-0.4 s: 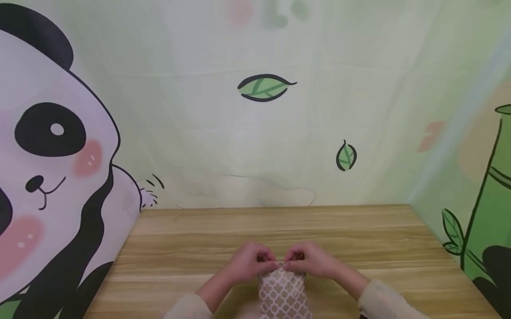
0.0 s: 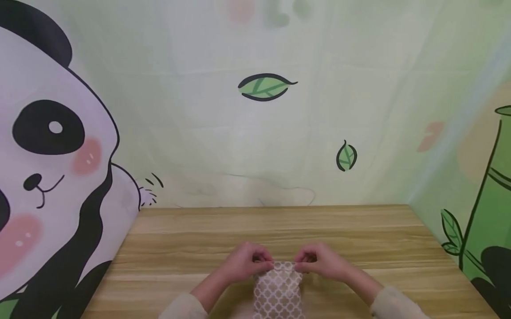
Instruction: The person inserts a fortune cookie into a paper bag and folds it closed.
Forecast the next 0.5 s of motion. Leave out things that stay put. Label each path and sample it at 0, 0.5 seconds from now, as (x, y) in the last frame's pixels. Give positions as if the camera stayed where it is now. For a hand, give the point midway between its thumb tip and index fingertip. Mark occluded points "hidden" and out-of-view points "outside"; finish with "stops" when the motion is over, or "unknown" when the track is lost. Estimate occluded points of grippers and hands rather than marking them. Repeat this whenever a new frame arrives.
left hand: (270, 257) (260, 260)

